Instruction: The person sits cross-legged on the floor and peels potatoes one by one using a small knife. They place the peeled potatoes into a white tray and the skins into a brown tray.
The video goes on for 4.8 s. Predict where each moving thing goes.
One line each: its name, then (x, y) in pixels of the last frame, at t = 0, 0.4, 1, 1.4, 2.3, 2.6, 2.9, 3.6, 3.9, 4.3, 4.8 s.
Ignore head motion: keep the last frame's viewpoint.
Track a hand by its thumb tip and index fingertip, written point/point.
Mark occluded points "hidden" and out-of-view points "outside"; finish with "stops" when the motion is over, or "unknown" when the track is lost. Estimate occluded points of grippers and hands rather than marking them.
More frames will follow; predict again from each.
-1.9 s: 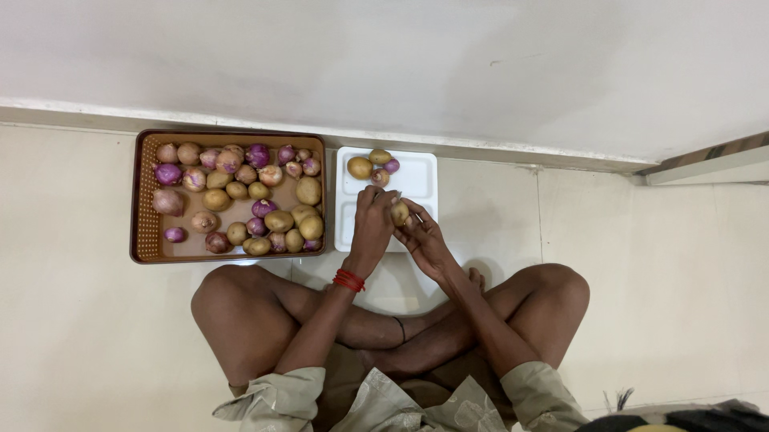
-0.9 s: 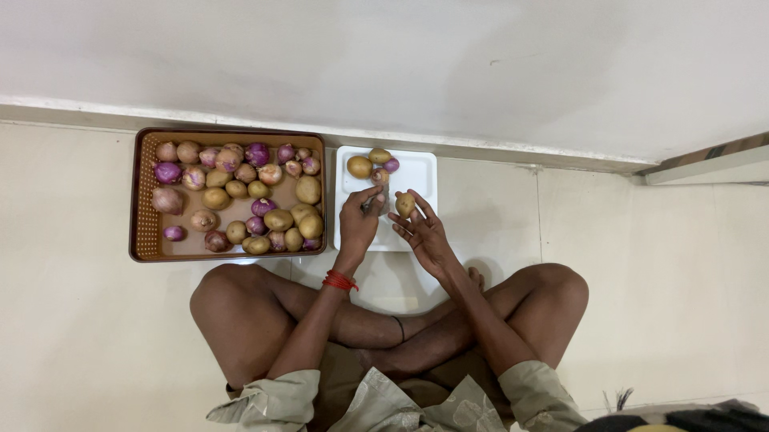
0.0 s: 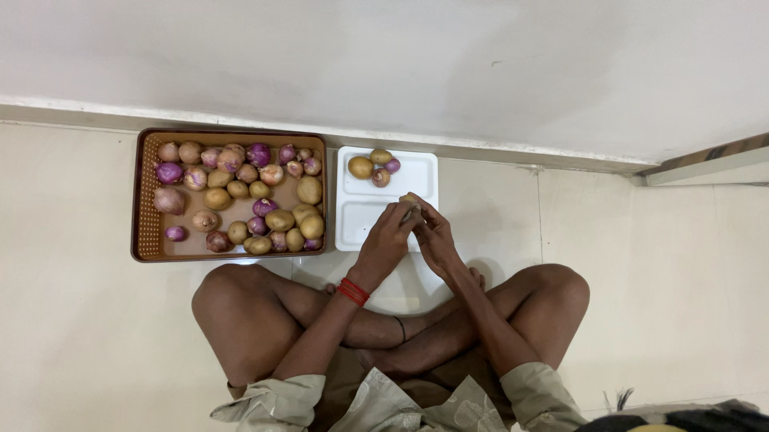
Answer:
small grey scrubbing sheet: (408, 214) (406, 213) (411, 214) (390, 211) (409, 195) (419, 204) (424, 213) (416, 201) (402, 197) (394, 198) (412, 212)
left hand: (402, 229)/(417, 211) (401, 230)/(412, 218) (399, 233)/(414, 212) (387, 209)/(393, 200) (393, 215)/(411, 190) (396, 228)/(421, 205) (399, 230)/(425, 208) (397, 221)/(414, 205) (397, 201)/(404, 188) (393, 201)/(396, 189) (402, 229)/(418, 212)
right hand: (412, 219)/(410, 197) (408, 222)/(424, 185) (408, 226)/(429, 184) (408, 218)/(409, 193) (415, 216)/(410, 195) (417, 217)/(416, 193) (415, 219)/(418, 194) (408, 224)/(426, 185) (416, 216)/(417, 190) (430, 206)/(419, 193) (430, 207)/(415, 197)

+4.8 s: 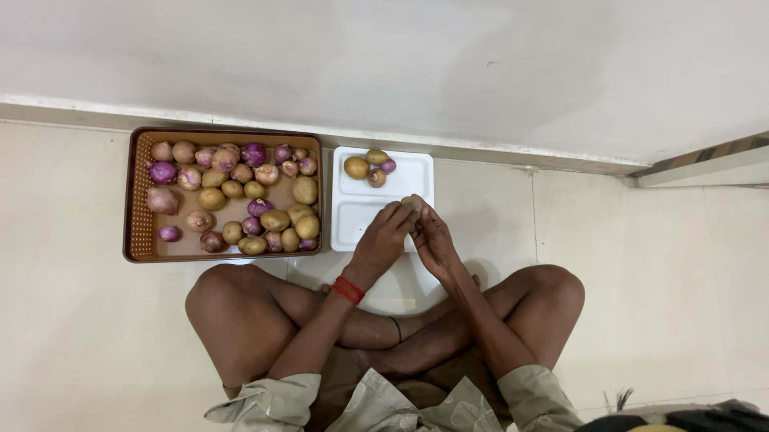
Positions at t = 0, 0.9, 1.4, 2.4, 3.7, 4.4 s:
yellow-brown potato: (411, 206) (407, 203) (409, 202) (411, 202) (351, 184) (351, 184)
small grey scrubbing sheet: (410, 212) (412, 209) (408, 216) (399, 228) (350, 203) (366, 213)
left hand: (399, 229)/(416, 212) (404, 230)/(418, 211) (401, 229)/(413, 210) (396, 219)/(402, 219) (348, 199)/(345, 196) (364, 210)/(360, 208)
right hand: (427, 208)/(413, 197) (413, 219)/(413, 196) (406, 229)/(428, 184) (412, 219)/(418, 191) (370, 187)/(360, 180) (374, 202)/(369, 194)

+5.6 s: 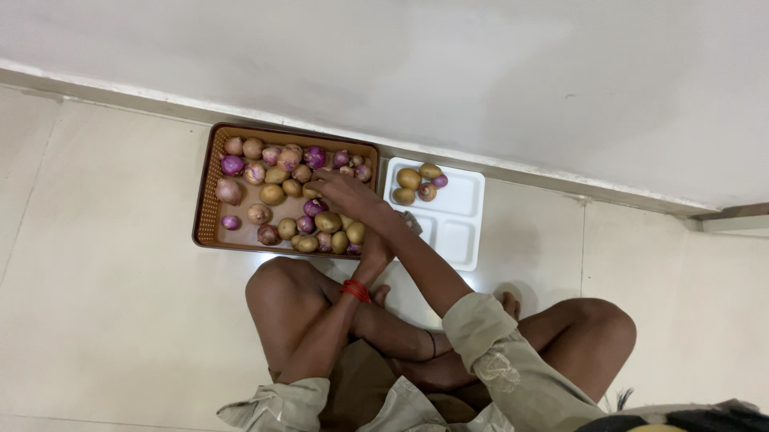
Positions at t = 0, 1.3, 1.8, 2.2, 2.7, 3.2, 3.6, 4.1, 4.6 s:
small yellow-brown potato: (311, 190) (432, 227) (436, 236) (438, 235) (440, 235) (439, 233) (440, 238) (436, 238) (443, 240)
small grey scrubbing sheet: (411, 223) (412, 220) (432, 234) (438, 233) (437, 237) (443, 246) (439, 237) (428, 233) (447, 238)
left hand: (410, 225)/(403, 223) (419, 220)/(417, 212) (428, 237)/(432, 222) (430, 244)/(442, 232) (426, 252)/(443, 236) (432, 259)/(449, 246) (428, 255)/(445, 242) (426, 234)/(430, 225) (430, 252)/(450, 239)
right hand: (328, 201)/(309, 187) (446, 227)/(431, 218) (444, 238)/(433, 228) (444, 235)/(435, 223) (446, 236)/(436, 224) (448, 238)/(439, 226) (444, 241)/(437, 227) (445, 240)/(434, 225) (449, 238)/(439, 230)

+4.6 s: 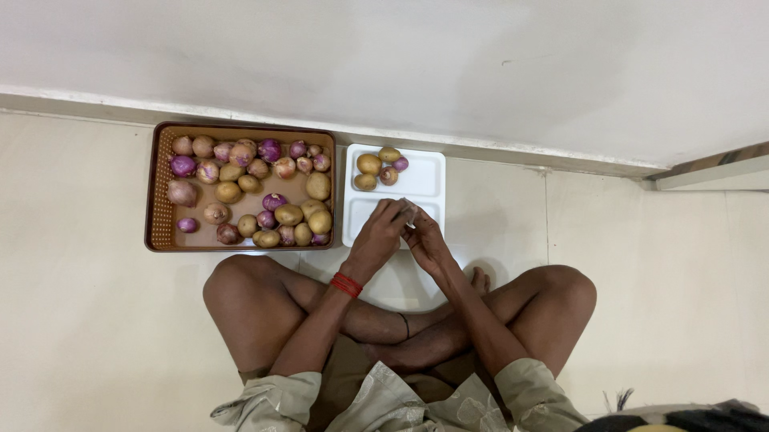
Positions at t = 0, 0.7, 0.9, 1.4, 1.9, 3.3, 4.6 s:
left hand: (393, 225)/(412, 211) (391, 223)/(404, 209) (399, 233)/(414, 214) (392, 210)/(396, 201) (388, 215)/(400, 203) (392, 221)/(407, 210) (386, 222)/(398, 206)
right hand: (414, 210)/(404, 204) (414, 209)/(402, 202) (415, 211)/(405, 203) (419, 206)/(403, 201) (413, 212)/(400, 202) (418, 210)/(409, 199) (401, 224)/(404, 201)

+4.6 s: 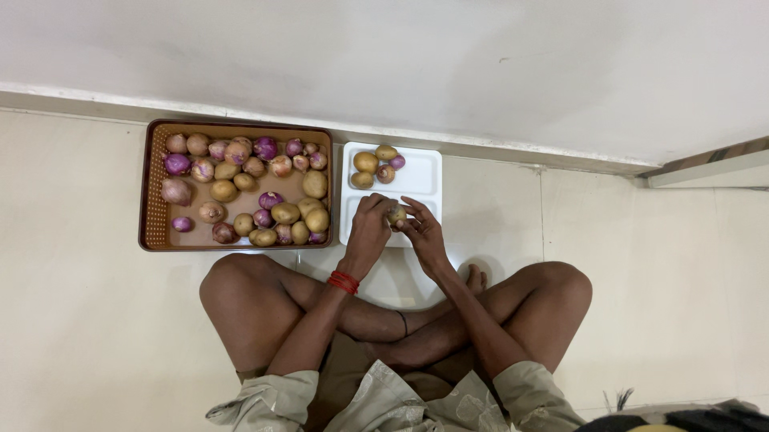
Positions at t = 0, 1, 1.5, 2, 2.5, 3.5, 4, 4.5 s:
small yellow-brown potato: (398, 217) (399, 215) (406, 214) (413, 212) (413, 213) (404, 212) (408, 216) (406, 219)
small grey scrubbing sheet: (394, 214) (393, 210) (402, 212) (416, 218) (405, 214) (384, 208) (407, 212) (404, 211)
left hand: (384, 221)/(396, 205) (387, 209)/(397, 201) (396, 224)/(409, 212) (405, 234)/(418, 217) (401, 227)/(416, 213) (392, 205)/(393, 201) (396, 221)/(408, 207) (393, 218)/(407, 206)
right hand: (399, 223)/(401, 199) (400, 227)/(419, 191) (417, 212)/(407, 204) stops

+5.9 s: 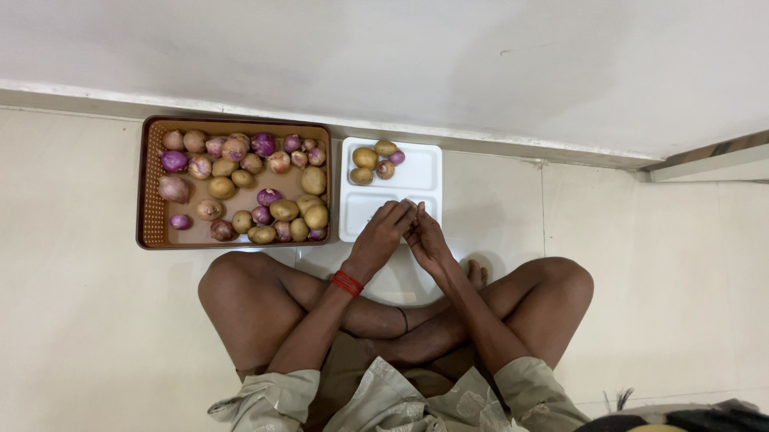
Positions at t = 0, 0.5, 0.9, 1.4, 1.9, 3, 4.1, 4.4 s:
right hand: (423, 201)/(405, 208) (420, 208)/(407, 205) (421, 208)/(410, 208) (406, 219)/(417, 186) (403, 223)/(422, 182) (416, 209)/(408, 202) (417, 209)/(405, 199) (423, 206)/(410, 207)

